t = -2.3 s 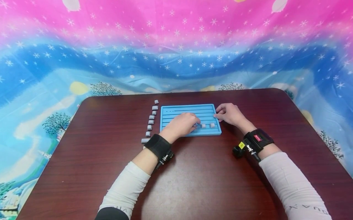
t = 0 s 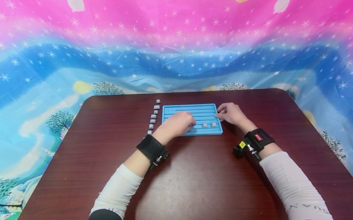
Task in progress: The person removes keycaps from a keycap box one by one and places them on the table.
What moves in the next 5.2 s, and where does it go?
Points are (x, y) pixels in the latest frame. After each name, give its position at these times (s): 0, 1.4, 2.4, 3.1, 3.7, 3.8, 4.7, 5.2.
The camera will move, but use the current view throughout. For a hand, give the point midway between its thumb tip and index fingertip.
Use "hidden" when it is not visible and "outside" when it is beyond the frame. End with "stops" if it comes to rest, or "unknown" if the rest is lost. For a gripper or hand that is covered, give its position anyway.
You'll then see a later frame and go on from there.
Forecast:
small gray keycap: hidden hidden (164, 130) (159, 134) (156, 137) (156, 138) (154, 143) (152, 146)
left hand: (195, 127) (180, 131) (169, 134) (162, 137) (161, 141) (160, 142) (158, 147) (156, 150)

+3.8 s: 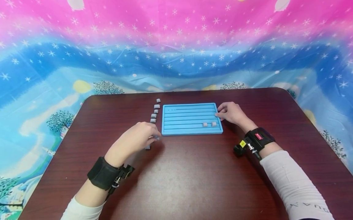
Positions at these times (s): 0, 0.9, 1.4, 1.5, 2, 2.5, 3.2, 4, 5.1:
small gray keycap: (156, 137) (154, 143) (153, 145) (152, 146) (149, 149) (148, 151) (147, 153) stops
left hand: (160, 141) (158, 147) (156, 149) (156, 150) (154, 153) (152, 154) (151, 155) (151, 154) (167, 142)

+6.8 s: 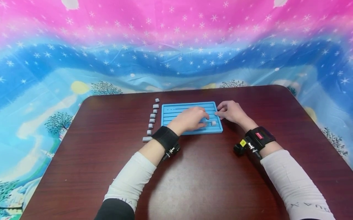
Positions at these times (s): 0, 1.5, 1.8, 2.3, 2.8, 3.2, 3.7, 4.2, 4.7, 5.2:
small gray keycap: (205, 123) (204, 122) (200, 123) (196, 123) (192, 124) (188, 125) (185, 127) (180, 128) (175, 130) (171, 133)
left hand: (210, 123) (207, 125) (205, 125) (201, 126) (196, 127) (193, 128) (188, 129) (184, 131) (179, 133) (176, 136)

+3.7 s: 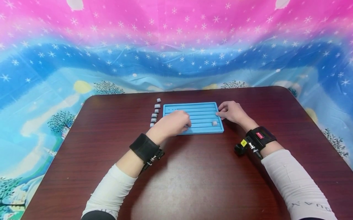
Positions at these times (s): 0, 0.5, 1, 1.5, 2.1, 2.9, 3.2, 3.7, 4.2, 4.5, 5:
small gray keycap: (186, 126) (181, 128) (176, 130) (173, 133) (167, 135) (161, 139) (159, 141) (155, 146) (152, 150) (151, 152) (148, 158)
left hand: (189, 129) (186, 130) (181, 133) (177, 136) (172, 139) (165, 143) (163, 145) (159, 149) (156, 154) (155, 157) (152, 162)

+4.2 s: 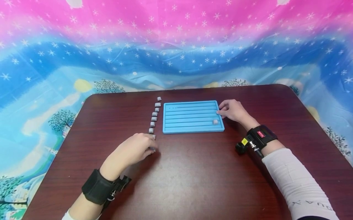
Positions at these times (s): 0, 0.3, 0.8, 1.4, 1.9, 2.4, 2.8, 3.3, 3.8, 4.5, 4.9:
small gray keycap: (152, 149) (151, 151) (148, 157) (146, 160) (146, 160) (146, 161) (146, 161) (146, 161) (146, 161) hidden hidden
left hand: (157, 153) (155, 155) (152, 160) (150, 163) (150, 163) (150, 163) (150, 163) (152, 162) (164, 152) (186, 134) (194, 128)

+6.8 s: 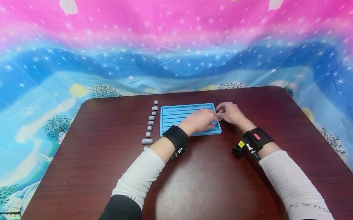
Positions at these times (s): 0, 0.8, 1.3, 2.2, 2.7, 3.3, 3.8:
small gray keycap: (213, 124) (213, 124) (212, 124) (207, 123) (200, 123) (191, 125) (180, 127)
left hand: (219, 125) (216, 127) (215, 127) (211, 126) (205, 127) (196, 130) (185, 131)

